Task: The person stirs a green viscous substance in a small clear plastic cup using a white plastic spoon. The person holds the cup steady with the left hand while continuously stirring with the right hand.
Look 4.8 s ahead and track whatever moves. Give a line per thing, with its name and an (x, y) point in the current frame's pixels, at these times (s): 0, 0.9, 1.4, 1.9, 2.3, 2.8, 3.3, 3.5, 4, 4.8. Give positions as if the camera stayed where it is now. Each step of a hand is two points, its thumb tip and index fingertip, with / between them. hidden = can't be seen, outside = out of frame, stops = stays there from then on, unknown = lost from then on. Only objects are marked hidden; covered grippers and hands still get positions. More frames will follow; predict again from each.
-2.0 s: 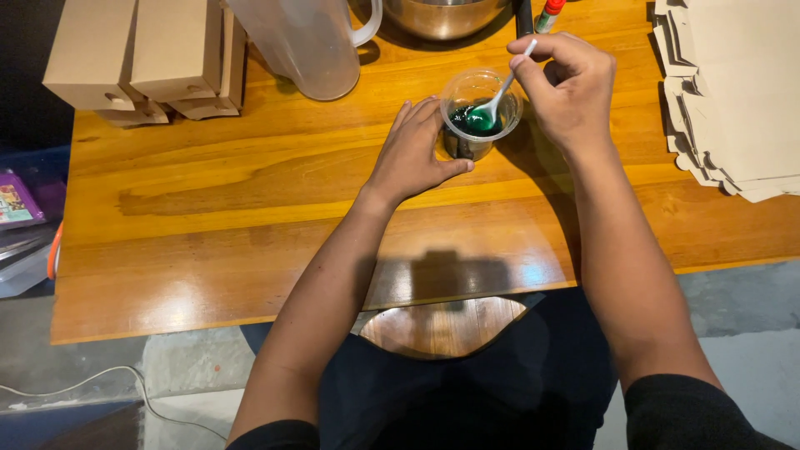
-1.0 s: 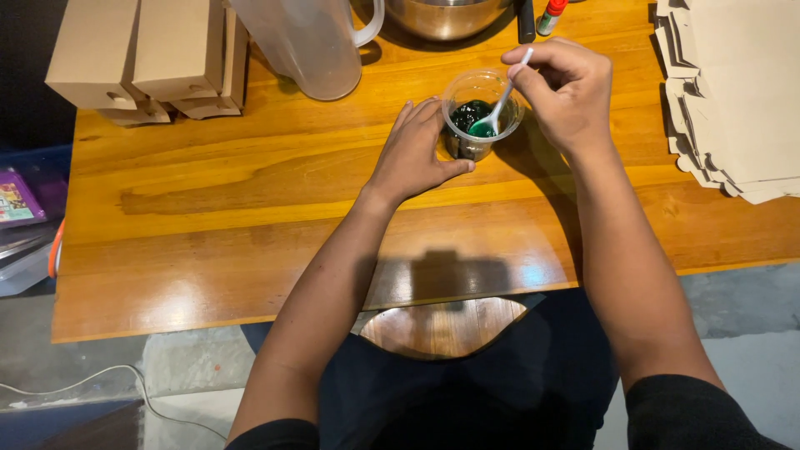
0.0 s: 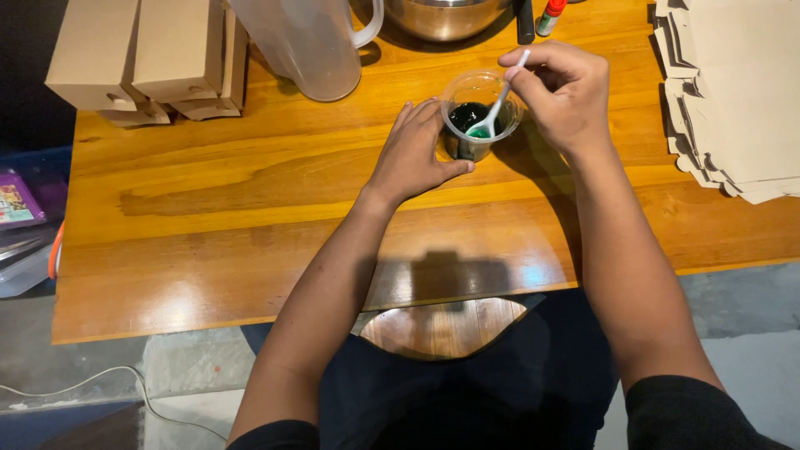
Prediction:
right hand: (510, 64)/(506, 60) (510, 66)/(504, 62) (511, 58)/(508, 53) (514, 62)/(509, 55) (514, 56)/(509, 46) (519, 63)/(507, 60) (522, 54)/(512, 52) (519, 56)/(510, 52) (523, 58)/(513, 58) (513, 59)/(507, 56)

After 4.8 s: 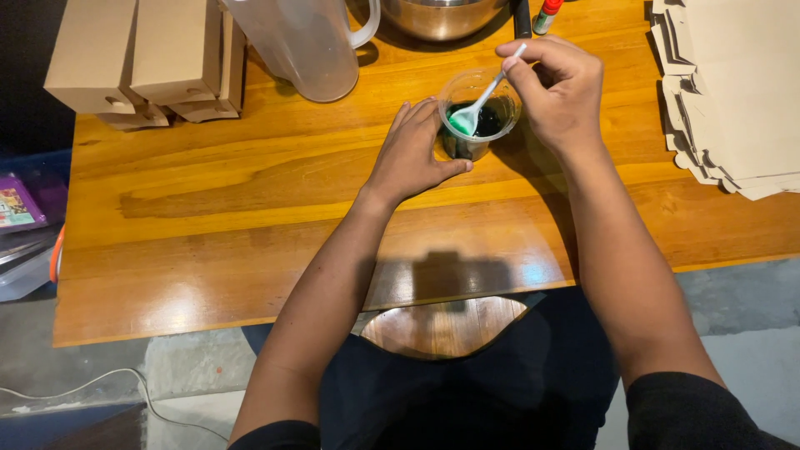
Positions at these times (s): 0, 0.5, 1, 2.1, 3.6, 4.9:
white plastic spoon: (486, 93) (499, 89) (486, 93) (505, 91) (490, 101) (493, 91)
right hand: (509, 57)/(503, 54) (519, 55)/(509, 55) (509, 56)/(503, 50) (525, 51)/(516, 45) (512, 60)/(504, 61) (522, 49)/(512, 50)

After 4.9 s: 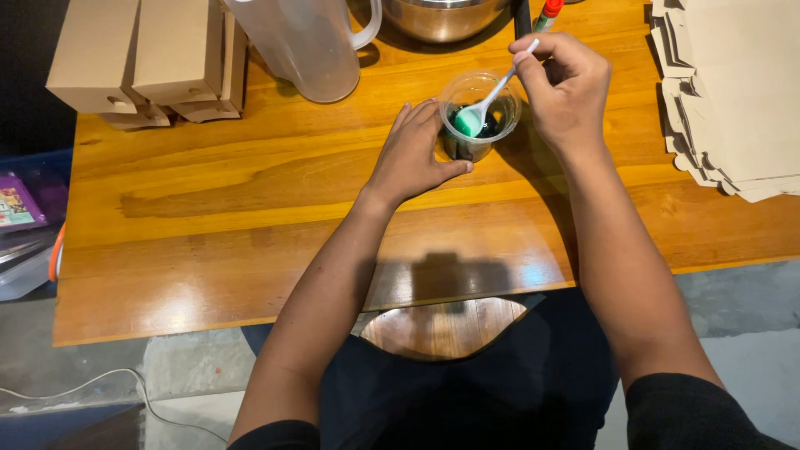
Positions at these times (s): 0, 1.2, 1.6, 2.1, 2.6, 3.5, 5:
right hand: (523, 52)/(514, 53) (520, 62)/(510, 55) (518, 57)/(512, 50) (517, 57)/(510, 54) (510, 63)/(504, 57) (516, 59)/(510, 56) (518, 52)/(513, 45)

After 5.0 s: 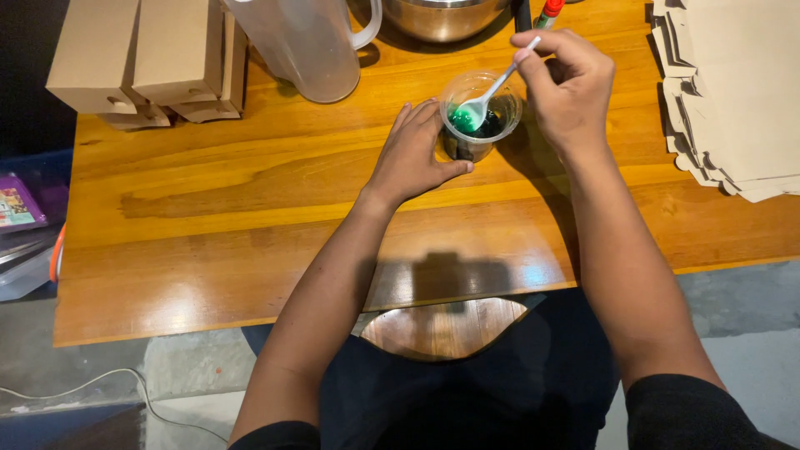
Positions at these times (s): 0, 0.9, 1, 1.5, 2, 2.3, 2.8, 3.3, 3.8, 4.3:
white plastic spoon: (495, 86) (503, 97) (489, 94) (507, 88) (493, 98) (494, 102) (502, 79) (492, 97) (508, 87) (503, 85)
left hand: (473, 169)/(462, 107) (473, 167)/(462, 107) (473, 168)/(461, 107) (473, 169)/(459, 107) (473, 167)/(463, 109) (473, 168)/(463, 109) (473, 168)/(459, 105) (467, 164)/(462, 111) (472, 159)/(464, 84) (474, 166)/(466, 83)

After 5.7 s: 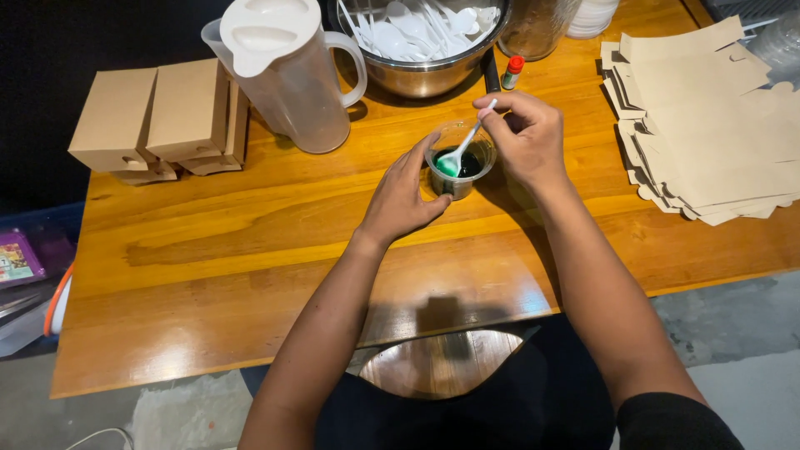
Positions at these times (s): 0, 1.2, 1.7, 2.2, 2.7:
left hand: (449, 202)/(440, 134) (417, 190)/(431, 153) (391, 177)/(406, 181) (392, 188)/(407, 194) (412, 187)/(428, 155)

